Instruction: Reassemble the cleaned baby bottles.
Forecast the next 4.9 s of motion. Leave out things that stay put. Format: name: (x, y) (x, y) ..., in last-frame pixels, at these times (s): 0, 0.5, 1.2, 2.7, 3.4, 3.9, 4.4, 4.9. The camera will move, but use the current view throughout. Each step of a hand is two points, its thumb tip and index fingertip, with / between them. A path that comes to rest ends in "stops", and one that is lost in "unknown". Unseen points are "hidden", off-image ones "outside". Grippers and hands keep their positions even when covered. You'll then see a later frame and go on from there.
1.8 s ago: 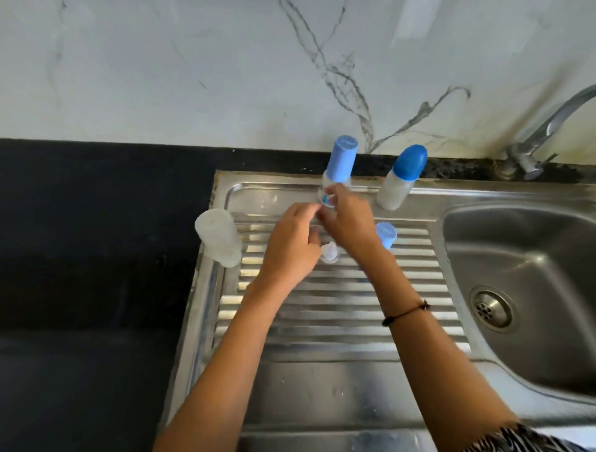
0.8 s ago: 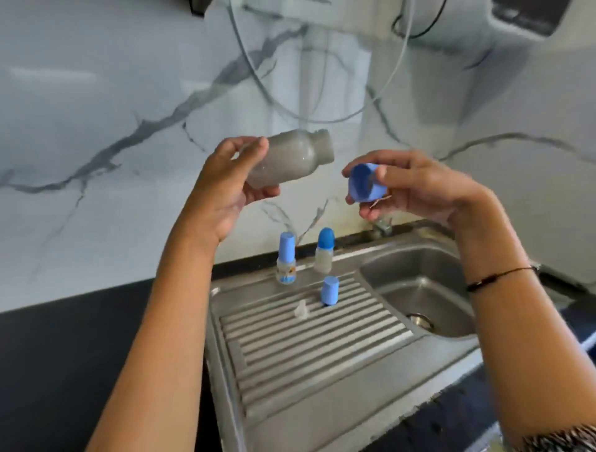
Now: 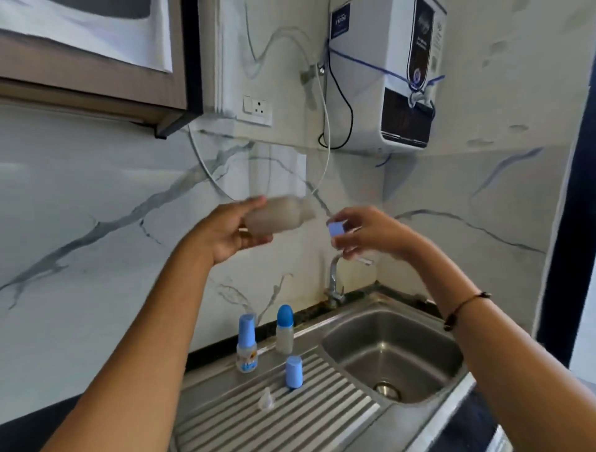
frosted plastic baby bottle: (277, 215) (265, 211) (310, 392) outside stops
light blue screw ring: (337, 230) (337, 215) (334, 354) (263, 386) (259, 380) (295, 329) (322, 318) (326, 323)
clear silicone nipple: (266, 400) (266, 400) hidden hidden (281, 381) (345, 356) (351, 322) (360, 325)
left hand: (266, 196)/(268, 205) (256, 209)/(264, 221) (324, 399)/(302, 381) (273, 388)/(267, 366) (271, 381)/(262, 367) (305, 336)/(299, 317) (334, 323)/(324, 305) (338, 327)/(327, 309)
right hand: (333, 239)/(326, 222) (335, 224)/(327, 217) (330, 346)/(327, 347) (263, 361)/(266, 378) (279, 363)/(284, 366) (346, 345)/(345, 348) (358, 313)/(360, 315) (367, 323)/(366, 323)

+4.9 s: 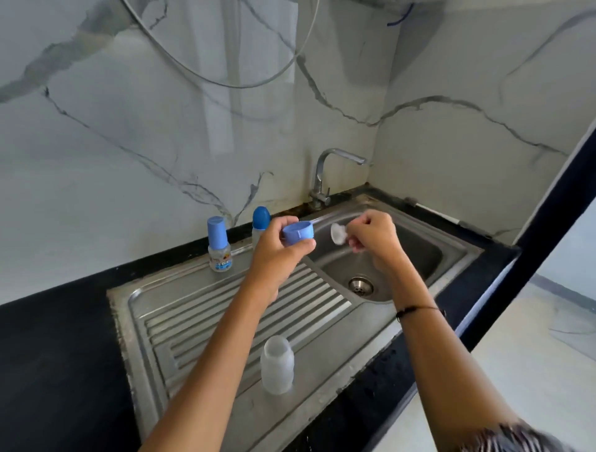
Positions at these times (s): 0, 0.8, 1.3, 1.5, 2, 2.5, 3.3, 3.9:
light blue screw ring: (298, 232) (305, 239) (288, 240) (285, 243) (289, 244) (275, 240) (268, 249) (268, 250)
clear silicone nipple: (339, 233) (309, 219) (287, 228) (287, 238) hidden hidden (274, 251) hidden
left hand: (312, 237)/(300, 216) (318, 248)/(316, 232) (306, 245)/(296, 225) (304, 249)/(288, 225) (304, 248)/(300, 223) (278, 231)/(285, 238) (255, 249)/(271, 254) (261, 243)/(279, 245)
right hand: (347, 232)/(346, 231) (322, 220)/(315, 216) (302, 227)/(296, 227) (301, 236)/(294, 239) (286, 259)/(294, 255) (287, 249)/(287, 265) (280, 245)/(280, 248) (278, 243)/(281, 251)

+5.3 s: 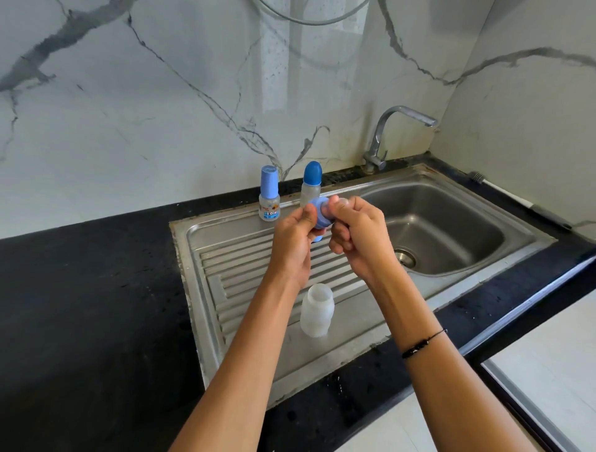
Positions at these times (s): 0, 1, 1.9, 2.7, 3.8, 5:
frosted plastic baby bottle: (317, 310) (314, 312) (324, 244) (336, 249) (360, 264) (299, 237)
light blue screw ring: (321, 212) (318, 291) (324, 209) (338, 207) (367, 220) (293, 205)
clear silicone nipple: hidden (318, 277) (324, 187) (340, 186) (370, 201) (288, 194)
light blue bottle cap: (318, 238) (318, 238) (318, 238) (318, 238) (318, 238) (328, 167)
left hand: (311, 205)/(331, 205) (329, 315)/(319, 279) (350, 230)/(318, 200) (353, 240)/(320, 196) (398, 254)/(360, 216) (316, 219)/(300, 212)
right hand: (329, 198)/(335, 210) (308, 298)/(314, 276) (337, 209)/(336, 186) (342, 197)/(321, 197) (358, 221)/(334, 220) (334, 142)/(328, 162)

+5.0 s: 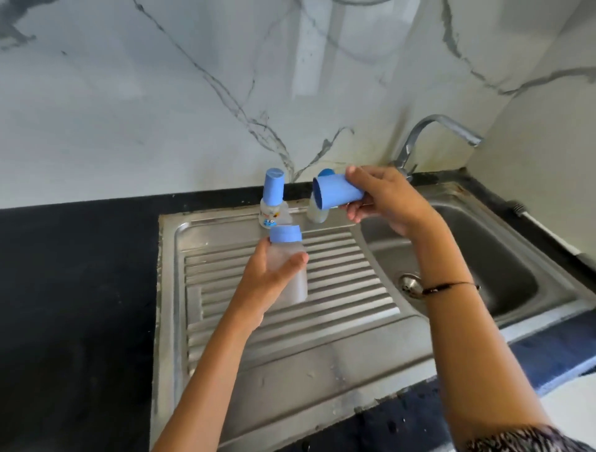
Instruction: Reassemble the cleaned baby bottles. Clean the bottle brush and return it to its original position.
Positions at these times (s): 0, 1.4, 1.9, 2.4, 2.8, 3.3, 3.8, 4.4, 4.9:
frosted plastic baby bottle: (288, 271) (283, 276) (287, 273) (262, 292) (230, 235) (224, 220) stops
light blue screw ring: (285, 234) (294, 252) (297, 264) (257, 261) (225, 215) (220, 202) (222, 201) (222, 201) hidden
clear silicone nipple: (283, 216) (303, 234) hidden hidden hidden hidden hidden hidden hidden
light blue bottle cap: (337, 190) (332, 222) (316, 248) (260, 238) (223, 195) (218, 184) (221, 189) stops
left hand: (311, 254)/(295, 238) (313, 277)/(293, 243) (317, 279)/(293, 248) (278, 260)/(263, 262) (233, 221)/(221, 209) (223, 209)/(212, 197) (225, 226)/(216, 219) (392, 224)/(395, 217) (553, 244)/(557, 240)
right hand: (349, 161)/(339, 183) (345, 231)/(329, 203) (326, 250)/(302, 226) (282, 233)/(277, 248) (229, 228)/(236, 204) (223, 213)/(232, 192) (248, 225)/(249, 197) (407, 234)/(394, 224) (580, 252)/(566, 242)

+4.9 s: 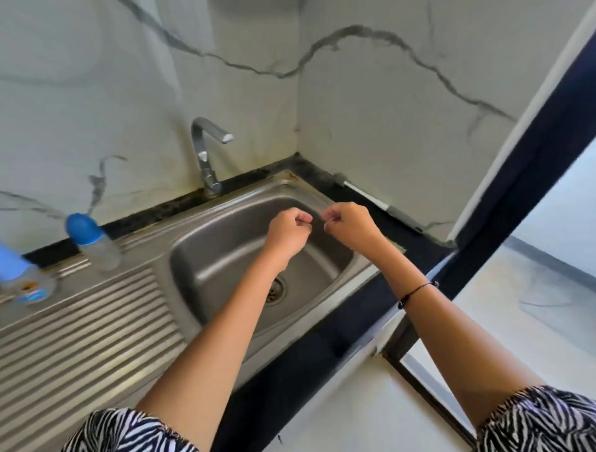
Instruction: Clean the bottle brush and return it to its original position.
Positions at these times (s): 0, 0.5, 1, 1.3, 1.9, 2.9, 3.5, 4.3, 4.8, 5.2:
grey and white bottle brush: (377, 202) (377, 202) (368, 195) (364, 199) (260, 206) (245, 217) (209, 204) (165, 206) (166, 193) (168, 196)
left hand: (305, 224)/(312, 217) (345, 197)/(349, 193) (339, 199)/(344, 194) (333, 206)/(337, 200) (247, 204)/(258, 203) (235, 216)/(241, 213) (219, 203)/(228, 204) (222, 205)/(207, 204) (229, 205)/(214, 202) (227, 198)/(217, 196)
right hand: (328, 224)/(321, 216) (367, 197)/(363, 195) (369, 197)/(368, 195) (366, 196)/(362, 195) (267, 208)/(261, 207) (221, 209)/(207, 205) (226, 213)/(228, 220) (239, 211)/(236, 215) (230, 204)/(230, 219) (238, 201)/(239, 210)

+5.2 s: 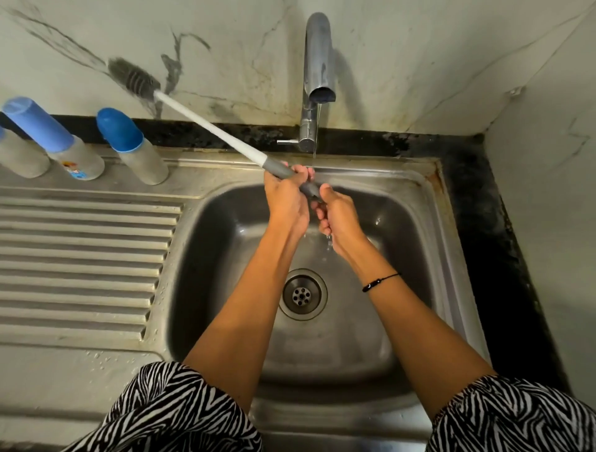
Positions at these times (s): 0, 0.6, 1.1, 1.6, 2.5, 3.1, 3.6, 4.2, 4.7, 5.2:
grey and white bottle brush: (223, 136) (251, 144) (257, 146) (259, 137) (290, 160) (298, 174) (317, 177) (321, 187) (337, 204) (338, 224)
left hand: (306, 174)/(292, 166) (304, 166)/(302, 168) (316, 167)/(307, 168) (317, 166)/(308, 165) (322, 165)/(311, 168) (316, 156)/(305, 161) (338, 162)/(327, 169) (312, 168)/(325, 167) (327, 163)/(337, 161) (319, 160)/(327, 156)
right hand: (322, 184)/(312, 199) (333, 190)/(321, 202) (342, 189)/(328, 206) (348, 192)/(331, 207) (334, 197)/(326, 224) (346, 213)/(337, 228) (336, 198)/(328, 228) (341, 197)/(337, 211) (344, 194)/(331, 213) (341, 217)/(334, 229)

